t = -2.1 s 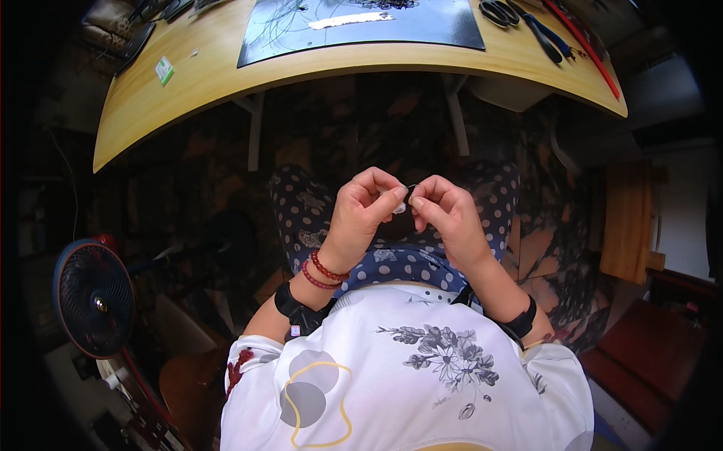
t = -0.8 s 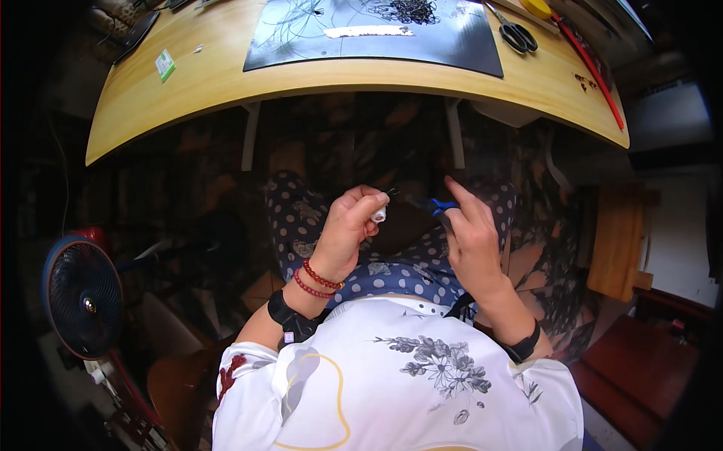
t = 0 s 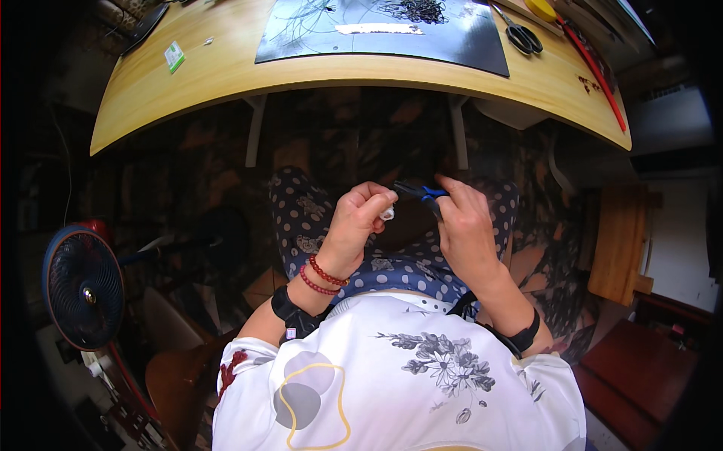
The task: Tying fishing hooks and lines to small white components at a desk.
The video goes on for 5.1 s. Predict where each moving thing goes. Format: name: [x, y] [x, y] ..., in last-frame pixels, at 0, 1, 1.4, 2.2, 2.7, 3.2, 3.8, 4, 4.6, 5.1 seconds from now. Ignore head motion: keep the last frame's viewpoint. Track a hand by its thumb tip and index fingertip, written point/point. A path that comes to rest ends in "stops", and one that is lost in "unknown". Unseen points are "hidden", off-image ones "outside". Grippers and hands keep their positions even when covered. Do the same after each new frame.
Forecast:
blue-handled pliers: [428, 194] [436, 206] [439, 208] [436, 215] [432, 221] [431, 223] [444, 216] [444, 216] [442, 220] [450, 219]
small dark fishing hook: [396, 188] [405, 191] [410, 196] [409, 192] [403, 198] [404, 205] [415, 196] [417, 199] [415, 205] [426, 201]
left hand: [391, 195]/[392, 199] [379, 184]/[394, 192] [404, 210]/[411, 214] [401, 198]/[407, 203] [402, 208]/[401, 222] [406, 211]/[402, 226] [413, 205]/[420, 219] [412, 204]/[418, 218] [409, 211]/[405, 226] [413, 207]/[415, 213]
right hand: [447, 213]/[442, 201] [427, 219]/[449, 222] [432, 221]/[451, 223] [428, 229]/[446, 231] [421, 229]/[430, 220] [418, 229]/[428, 225] [432, 224]/[441, 219] [433, 224]/[442, 220] [428, 227]/[437, 224] [437, 226]/[448, 222]

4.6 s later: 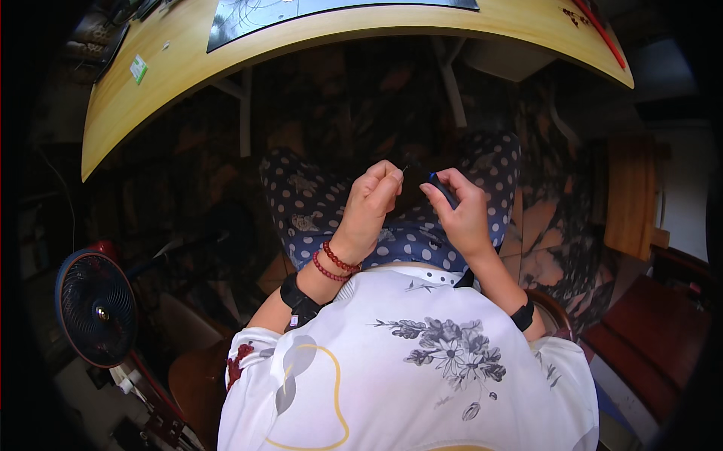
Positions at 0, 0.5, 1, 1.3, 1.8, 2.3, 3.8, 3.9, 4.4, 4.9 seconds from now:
blue-handled pliers: [435, 179] [442, 176] [439, 176] [432, 162] [547, 2] stops
black-handled scissors: outside outside outside outside outside outside [400, 159] [401, 160] [502, 0] outside
small dark fishing hook: [407, 167] [416, 161] [412, 161] [414, 167] [394, 159] [373, 138] hidden hidden [374, 145] [374, 143]
left hand: [399, 173]/[396, 190] [403, 169]/[406, 176] [403, 172]/[403, 170] [404, 172]/[403, 173] [387, 169]/[385, 170] [364, 152]/[364, 156] [370, 154]/[372, 155] [371, 154]/[373, 156] [366, 156]/[369, 160] [365, 155]/[369, 157]
right hand: [423, 188]/[433, 184] [433, 187]/[444, 181] [430, 187]/[440, 181] [432, 173]/[442, 156] [540, 5]/outside outside [420, 177]/[411, 156] [421, 178]/[412, 157] [508, 7]/outside [391, 135]/[385, 117]

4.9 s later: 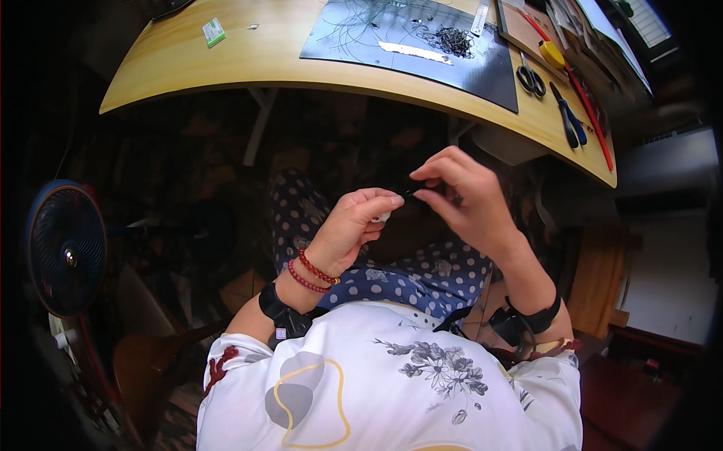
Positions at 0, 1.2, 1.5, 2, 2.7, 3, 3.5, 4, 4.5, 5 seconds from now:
small dark fishing hook: [409, 193] [422, 213] [420, 219] [433, 207] hidden hidden hidden hidden hidden hidden
thin green fishing line: hidden [418, 213] [414, 219] [416, 202] [377, 112] [358, 72] [380, 68] [405, 103] [397, 100] [402, 103]
left hand: [396, 200]/[397, 203] [410, 206]/[412, 207] [407, 222]/[399, 222] [376, 186]/[389, 192] [403, 130]/[418, 98] [341, 94]/[350, 89] [358, 95]/[357, 76] [364, 124]/[391, 100] [381, 131]/[388, 118] [383, 158]/[387, 156]
right hand: [426, 190]/[428, 175] [433, 215]/[436, 209] [432, 219]/[435, 215] [446, 209]/[451, 206] [451, 86]/[458, 76] outside outside outside outside [535, 85]/[540, 78]

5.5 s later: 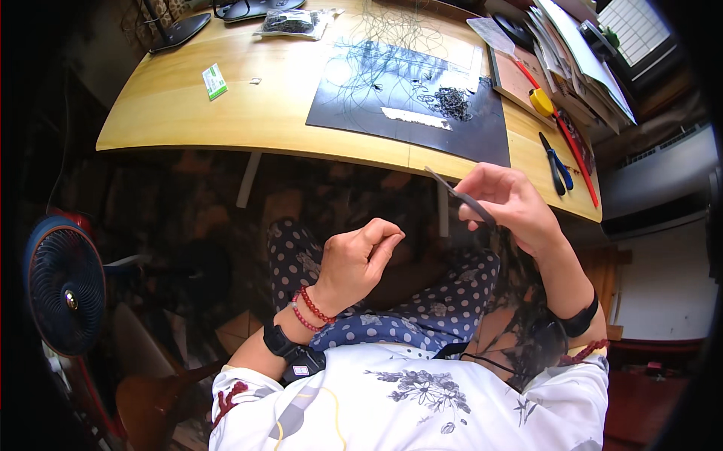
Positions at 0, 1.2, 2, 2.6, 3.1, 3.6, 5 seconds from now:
black-handled scissors: [465, 200] [496, 182] [524, 153] stops
thin green fishing line: [408, 166] [390, 220] [408, 229] [442, 217] [421, 244] hidden hidden
left hand: [392, 235]/[395, 233] [383, 232]/[386, 236] [404, 237]/[406, 240] [405, 245]/[407, 228] [417, 242]/[417, 238] [426, 214]/[424, 210] [411, 91]/[409, 87]
right hand: [465, 203]/[461, 189] [496, 180]/[493, 170] [417, 229]/[410, 225] [429, 239]/[428, 241] [419, 257]/[424, 258] [463, 247]/[464, 246] [469, 268]/[469, 269]

